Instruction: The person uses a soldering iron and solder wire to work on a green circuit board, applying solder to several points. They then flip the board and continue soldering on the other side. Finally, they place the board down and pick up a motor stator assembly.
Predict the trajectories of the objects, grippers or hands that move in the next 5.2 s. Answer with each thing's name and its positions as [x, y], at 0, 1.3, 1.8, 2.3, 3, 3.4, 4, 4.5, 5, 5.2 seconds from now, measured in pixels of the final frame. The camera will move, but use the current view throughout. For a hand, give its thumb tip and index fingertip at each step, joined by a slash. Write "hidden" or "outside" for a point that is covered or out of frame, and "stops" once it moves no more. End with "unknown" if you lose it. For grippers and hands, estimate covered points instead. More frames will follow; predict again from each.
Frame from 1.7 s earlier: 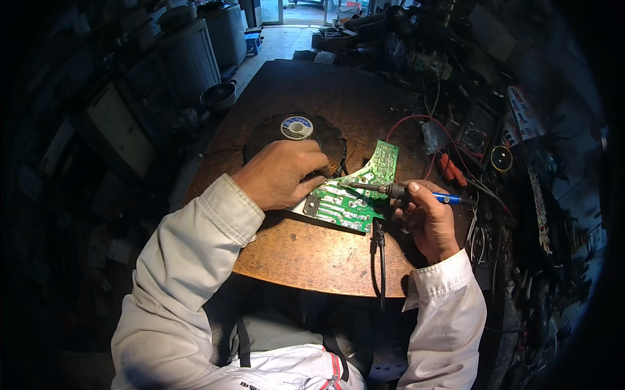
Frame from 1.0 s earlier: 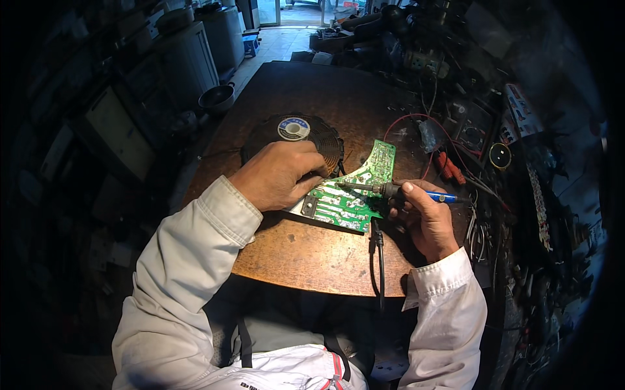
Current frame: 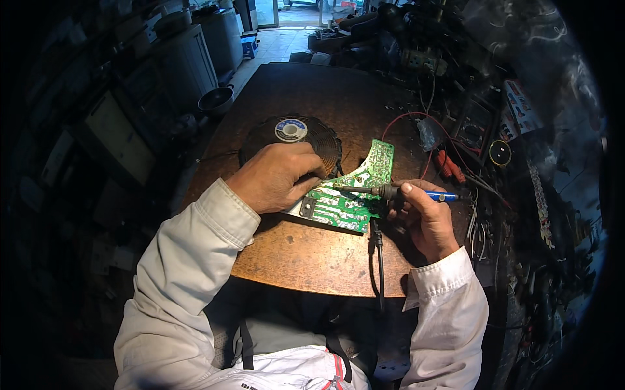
blue-handled soldering iron: [393, 192] [394, 195] [393, 197] [424, 258] [358, 255] [343, 261] [346, 261] [342, 263] stops
right hand: [406, 185]/[395, 186] [407, 187]/[395, 188] [407, 187]/[395, 190] [409, 268]/[425, 243] [344, 271]/[356, 251] [332, 276]/[351, 254] [337, 272]/[355, 253] [337, 274]/[348, 255] stops

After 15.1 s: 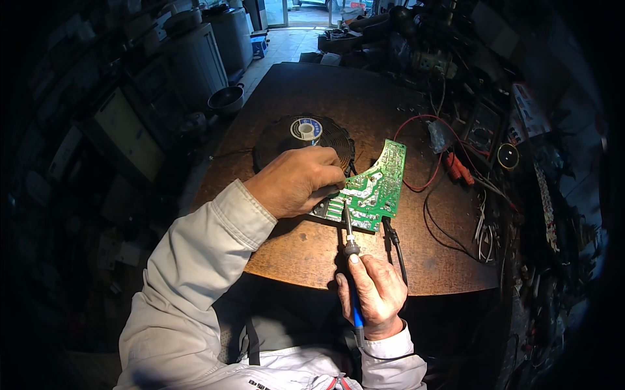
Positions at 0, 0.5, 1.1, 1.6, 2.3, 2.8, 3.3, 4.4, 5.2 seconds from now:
left hand: [334, 193]/[339, 183] [330, 178]/[339, 164] [329, 184]/[337, 174] [329, 191]/[335, 181] stops

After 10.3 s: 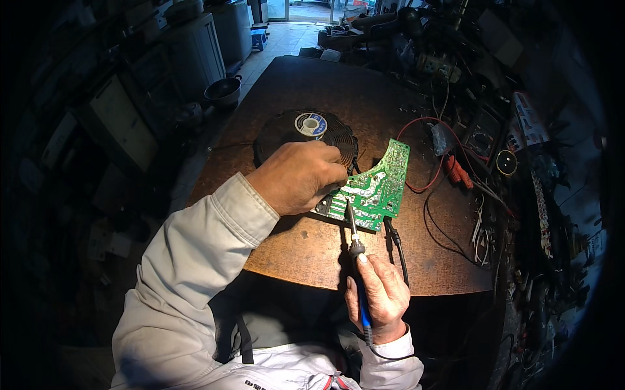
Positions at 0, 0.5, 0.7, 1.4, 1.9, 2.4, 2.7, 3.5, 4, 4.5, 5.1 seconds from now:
left hand: [329, 189]/[337, 180] [332, 189]/[337, 180] [332, 190]/[337, 181] [333, 191]/[336, 180] [332, 190]/[337, 180] [331, 191]/[332, 182] [332, 190]/[338, 180] [334, 193]/[339, 181] [333, 192]/[339, 181] [332, 174]/[336, 163] [335, 163]/[336, 158]

